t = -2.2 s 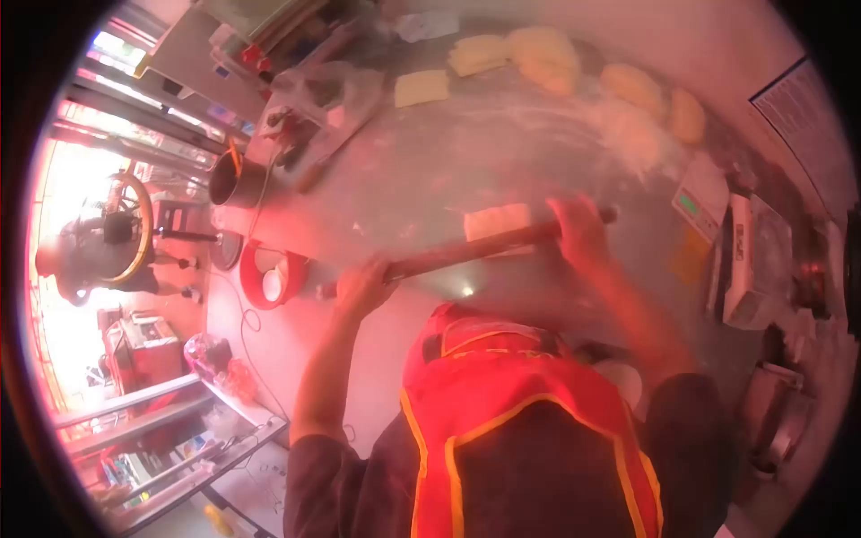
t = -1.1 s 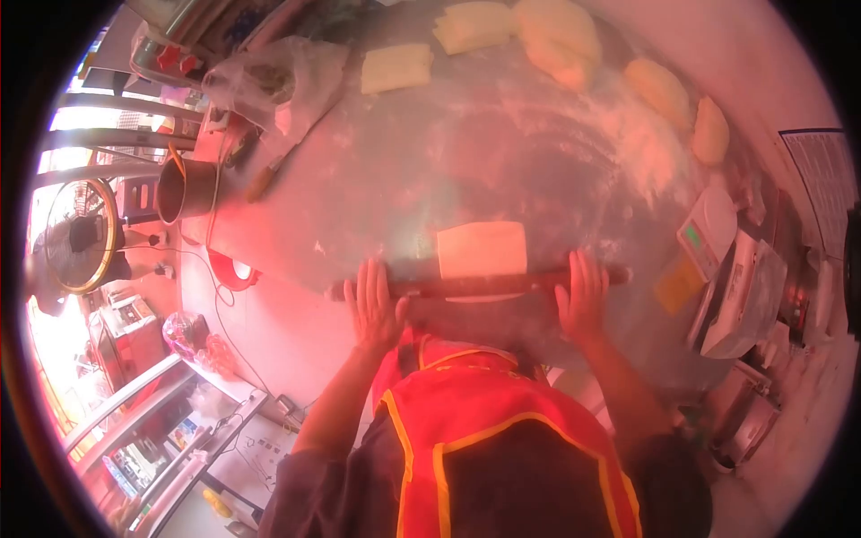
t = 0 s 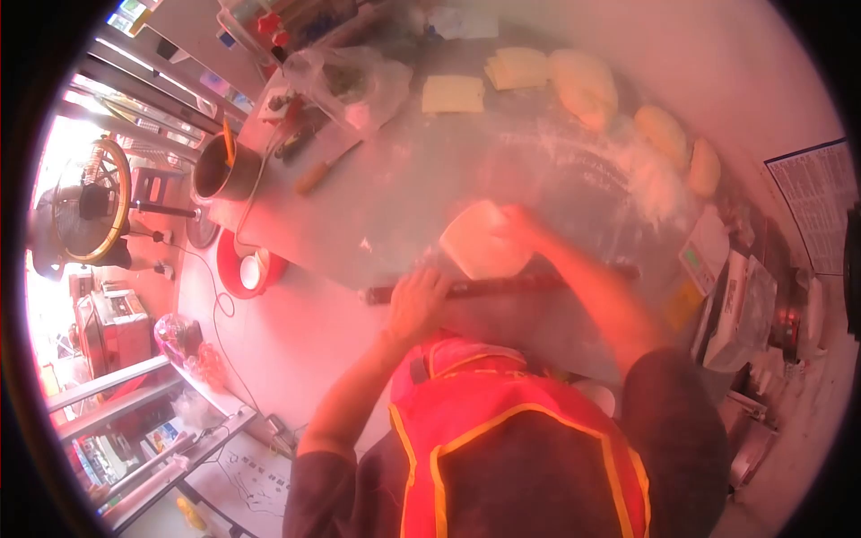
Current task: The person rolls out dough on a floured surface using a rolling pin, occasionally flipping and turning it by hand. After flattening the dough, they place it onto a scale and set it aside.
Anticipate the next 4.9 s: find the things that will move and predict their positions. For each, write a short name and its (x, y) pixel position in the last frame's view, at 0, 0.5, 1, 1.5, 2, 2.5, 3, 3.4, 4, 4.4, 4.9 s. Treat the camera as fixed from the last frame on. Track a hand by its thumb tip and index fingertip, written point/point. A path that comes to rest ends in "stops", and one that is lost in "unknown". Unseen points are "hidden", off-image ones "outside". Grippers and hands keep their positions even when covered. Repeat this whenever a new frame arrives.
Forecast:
long wooden rolling pin: (500, 285) (504, 234) (500, 268) (500, 268) (495, 282) (477, 297) (514, 270) (507, 223) (504, 246) (507, 286) (515, 259)
pale rectangular dough sheet: (484, 241) (504, 256) (504, 256) (504, 256) (504, 256) (460, 238) (524, 245) stops
left hand: (442, 295)/(443, 285) (454, 195)/(441, 165) (434, 251)/(426, 221) (451, 228)/(440, 197) (430, 284)/(435, 258) (429, 305)/(433, 292) (440, 263)/(450, 248) (449, 199)/(438, 171) (449, 228)/(438, 199) (459, 298)/(448, 263) (468, 263)/(457, 228)
right hand: (492, 231)/(496, 225) (585, 213)/(595, 194) (574, 278)/(585, 253) (571, 259)/(586, 234) (545, 282)/(565, 250) (455, 214)/(456, 202) (579, 262)/(590, 262) (571, 199)/(583, 177) (583, 216)/(596, 191) (577, 284)/(589, 257) (578, 255)/(592, 227)

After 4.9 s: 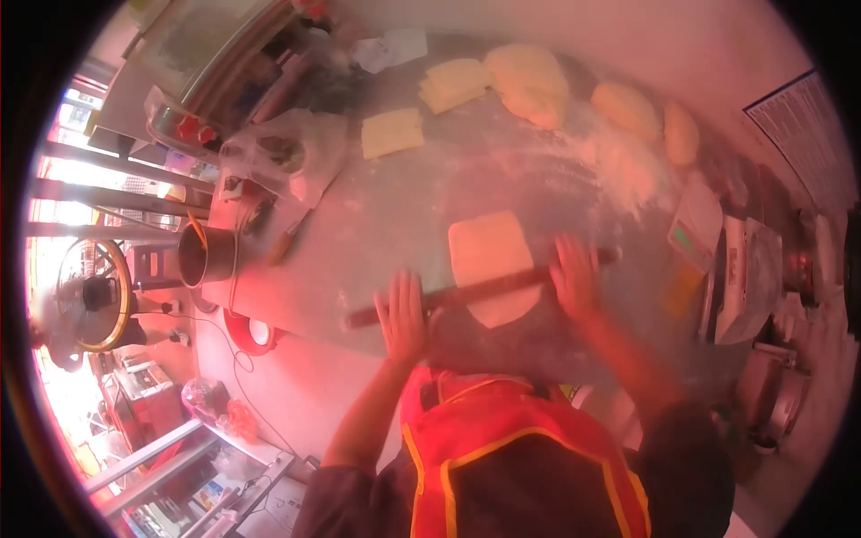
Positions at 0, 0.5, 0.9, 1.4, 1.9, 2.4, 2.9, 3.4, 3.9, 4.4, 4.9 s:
long wooden rolling pin: (487, 289) (483, 323) (485, 331) (461, 315) (465, 284) (465, 284) (465, 284) (469, 292) (431, 294) (381, 279) (442, 298)
pale rectangular dough sheet: (494, 266) (497, 265) (515, 124) (463, 206) (476, 202) (515, 180) (483, 229) (477, 220) stops
left hand: (439, 306)/(420, 275) (439, 339)/(441, 323) (444, 349)/(437, 334) (420, 324)/(415, 308) (461, 239)/(445, 200) (500, 190)/(502, 156) (463, 247)/(467, 207) (410, 328)/(401, 318) (418, 388)/(406, 388) (375, 380)/(367, 385) (430, 396)/(422, 398)
right hand: (551, 272)/(560, 240) (497, 240)/(490, 225) (509, 153)/(502, 148) (491, 192)/(507, 183) (514, 193)/(526, 186) (554, 170)/(565, 167) (504, 249)/(516, 217) (553, 269)/(550, 246) (407, 231)/(388, 206) (351, 201)/(335, 181) (422, 223)/(402, 201)

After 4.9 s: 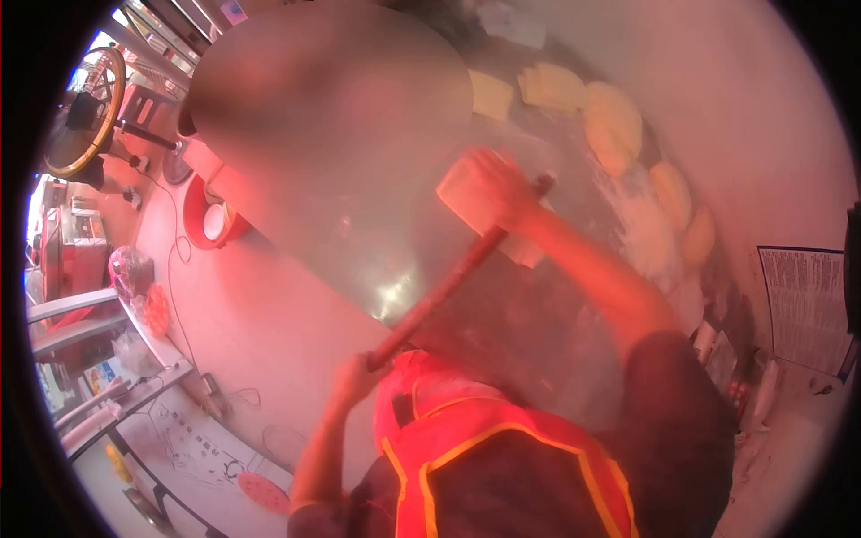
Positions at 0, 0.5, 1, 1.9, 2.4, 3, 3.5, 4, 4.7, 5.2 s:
long wooden rolling pin: (460, 273) (519, 314) (430, 239) (523, 293) (419, 102) (440, 102) (440, 102) (440, 102) (408, 128) (527, 358)
pale rectangular dough sheet: (495, 211) (495, 211) (495, 211) (495, 211) (507, 221) (503, 225) (527, 202) (479, 271) (484, 267) (477, 256)
left hand: (392, 368)/(379, 366) (450, 397)/(430, 391) (380, 346)/(365, 349) (435, 370)/(421, 358) (340, 196)/(332, 186) (494, 179)/(493, 166) (474, 185)/(490, 183) (484, 262)/(490, 222) (339, 215)/(323, 211) (422, 421)/(410, 417)
right hand: (476, 191)/(470, 160) (560, 278)/(560, 249) (446, 172)/(441, 138) (581, 263)/(593, 240) (554, 248)/(568, 234) (565, 239)/(560, 233) (567, 254)/(563, 242) (503, 273)/(531, 244) (534, 314)/(551, 280) (535, 294)/(531, 264)

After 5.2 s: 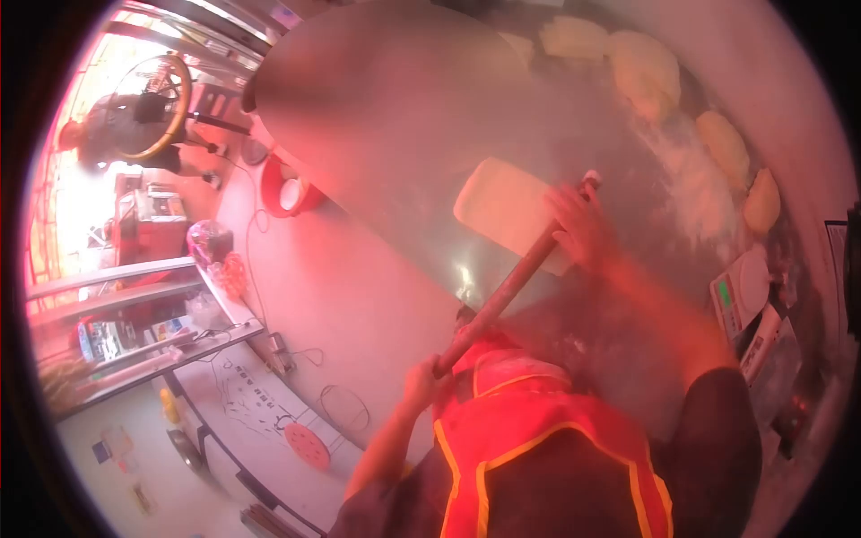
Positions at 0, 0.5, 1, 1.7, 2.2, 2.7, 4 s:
long wooden rolling pin: (518, 278) (424, 234) (415, 244) (522, 295) (410, 222) (368, 107) (410, 98)
pale rectangular dough sheet: (519, 215) (519, 215) (519, 215) (519, 215) (519, 215) (541, 214) (772, 376)
left hand: (449, 372)/(438, 367) (404, 345)/(395, 344) (399, 339)/(386, 336) (469, 381)/(453, 376) (394, 324)/(383, 322) (353, 146)/(348, 139) (774, 342)/(771, 337)
right hand: (560, 235)/(551, 199) (477, 191)/(461, 162) (487, 198)/(473, 170) (562, 261)/(557, 227) (411, 171)/(396, 142) (597, 236)/(617, 229) (786, 396)/(788, 395)

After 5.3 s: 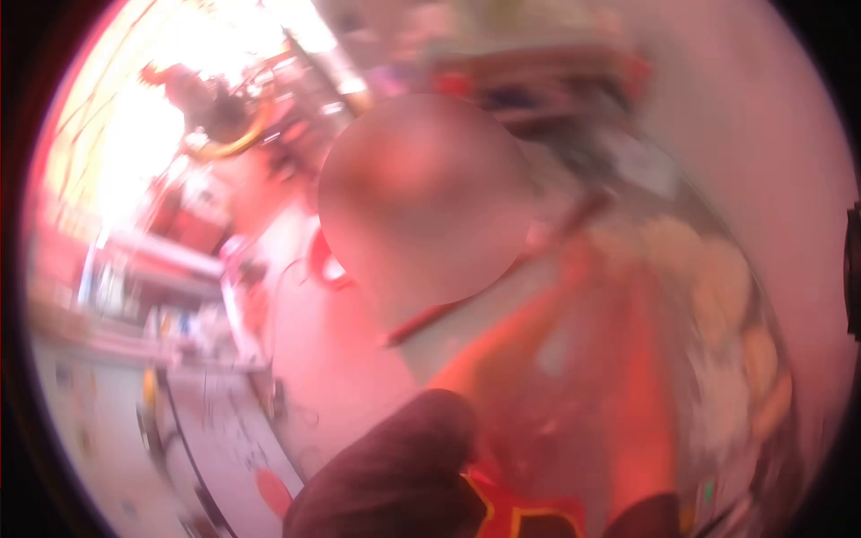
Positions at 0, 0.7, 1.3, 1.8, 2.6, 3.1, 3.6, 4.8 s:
long wooden rolling pin: (491, 280) (491, 280) (491, 280) (491, 280) (491, 280) (491, 280) (500, 273) (625, 390)
pale folded dough piece: (616, 247) (638, 446) (635, 446) (631, 446) (625, 423) (604, 429) (590, 436) (621, 416)
left hand: (611, 277)/(596, 281) (619, 436)/(618, 424) (610, 444)/(611, 433) (610, 456)/(627, 438) (627, 410)/(638, 397) (583, 431)/(597, 421) (451, 317)/(446, 300) (634, 315)/(643, 284)
right hand: (623, 279)/(630, 268) (638, 450)/(658, 449) (605, 439)/(635, 424) (633, 462)/(642, 456) (640, 426)/(655, 406) (586, 465)/(608, 443) (577, 442)/(607, 420) (702, 413)/(724, 401)

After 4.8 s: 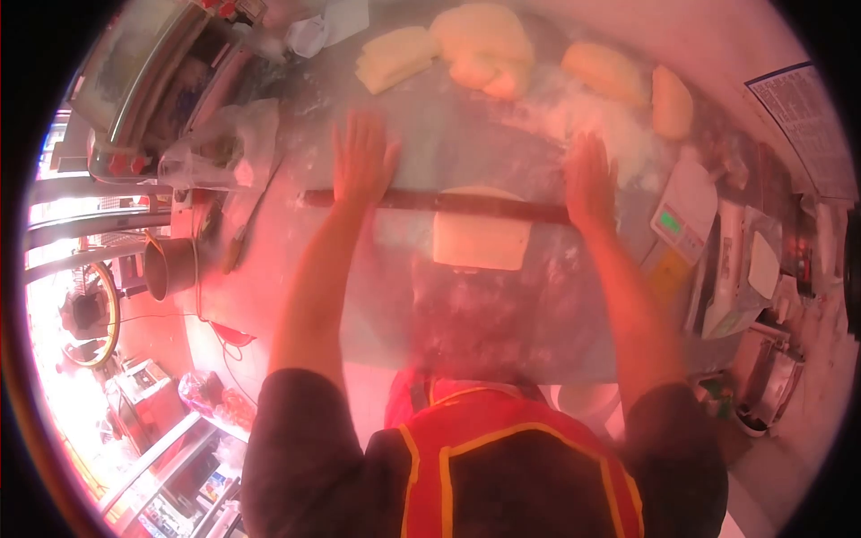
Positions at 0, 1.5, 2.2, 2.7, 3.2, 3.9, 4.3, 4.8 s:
long wooden rolling pin: (464, 204) (433, 335) (443, 230) (441, 271) (439, 287) (436, 268) (437, 320) (440, 232)
pale folded dough piece: (482, 230) (414, 293) (450, 259) stops
left hand: (396, 141)/(378, 111) (386, 363)/(382, 348) (377, 204)/(361, 173) (374, 278)/(358, 254) (379, 276)/(356, 246) (366, 242)/(343, 215) (374, 323)/(347, 296) (384, 214)/(364, 186)
right hand: (571, 161)/(585, 133) (393, 276)/(390, 262) (537, 191)/(549, 161) (525, 294)/(535, 260) (526, 282)/(538, 250) (542, 250)/(556, 218) (532, 323)/(544, 294) (539, 222)/(551, 192)

